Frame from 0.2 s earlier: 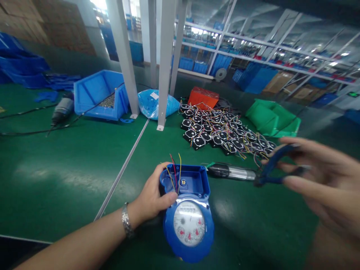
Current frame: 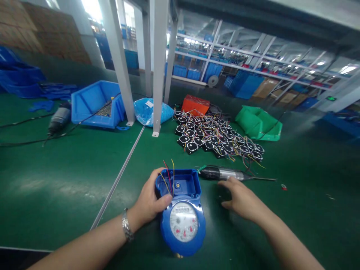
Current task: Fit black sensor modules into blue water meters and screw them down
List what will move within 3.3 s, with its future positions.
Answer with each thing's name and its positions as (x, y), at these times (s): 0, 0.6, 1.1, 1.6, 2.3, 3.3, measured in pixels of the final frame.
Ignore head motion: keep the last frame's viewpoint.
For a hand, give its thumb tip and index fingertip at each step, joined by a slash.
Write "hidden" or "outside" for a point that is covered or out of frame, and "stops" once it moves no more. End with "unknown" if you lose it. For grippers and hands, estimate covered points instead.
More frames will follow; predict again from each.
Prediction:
black sensor module with wires: hidden hidden hidden (216, 132) (199, 174) (189, 186)
black sensor module with wires: (191, 147) (189, 145) (184, 145) stops
blue-handled cutting pliers: (238, 180) (227, 208) stops
left hand: (172, 194)/(167, 171) (177, 196)/(172, 170) (181, 180)/(184, 183) (187, 146)/(181, 126) (164, 180)/(166, 179) (166, 187)/(162, 180)
right hand: (229, 203)/(221, 181) (188, 152)/(192, 144) (197, 156)/(201, 151) (211, 139)/(215, 132) (201, 185)/(195, 171) (200, 184)/(194, 177)

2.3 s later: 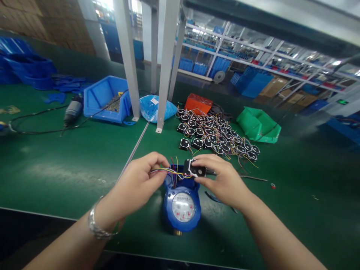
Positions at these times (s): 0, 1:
black sensor module with wires: (195, 168) (186, 178)

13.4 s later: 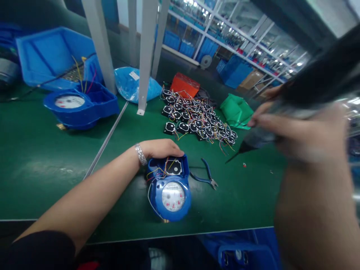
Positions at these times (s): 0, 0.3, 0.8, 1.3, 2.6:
blue water meter: (170, 189) (170, 189) (173, 192) (186, 209) (187, 207)
black and silver electric screwdriver: (298, 97) (222, 159) (233, 167) stops
left hand: (186, 154)/(181, 161) (180, 154)/(176, 145) (173, 168)/(165, 157) (178, 189)/(177, 174) (178, 190)/(181, 174)
right hand: (258, 108)/(264, 94) (223, 169)/(224, 159) (206, 183)/(202, 171) (200, 204)/(194, 177) (203, 203)/(195, 179)

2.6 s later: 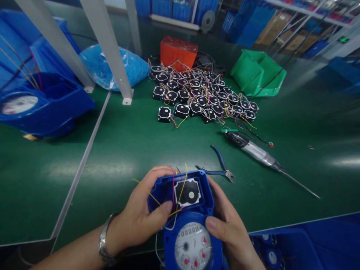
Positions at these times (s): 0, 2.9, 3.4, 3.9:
blue water meter: (187, 225) (238, 218) (244, 220) (217, 202)
left hand: (173, 201)/(176, 177) outside outside (217, 242)/(198, 226)

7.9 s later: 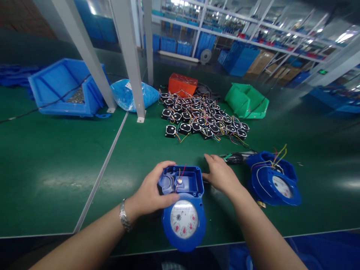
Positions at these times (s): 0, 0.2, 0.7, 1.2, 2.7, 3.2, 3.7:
black sensor module with wires: (171, 130) (171, 130) (170, 134) (160, 136) (197, 171) (187, 181) (186, 183)
left hand: (178, 194)/(174, 165) (177, 194)/(174, 165) (149, 159)/(160, 149) (157, 151)/(146, 141) (178, 183)/(174, 191) (167, 193)/(165, 198) (157, 163)/(166, 150)
right hand: (200, 171)/(204, 154) (191, 142)/(183, 135) (172, 137)/(169, 132) (160, 141)/(161, 132) (205, 182)/(198, 167) (197, 188)/(185, 178) (229, 166)/(224, 165)

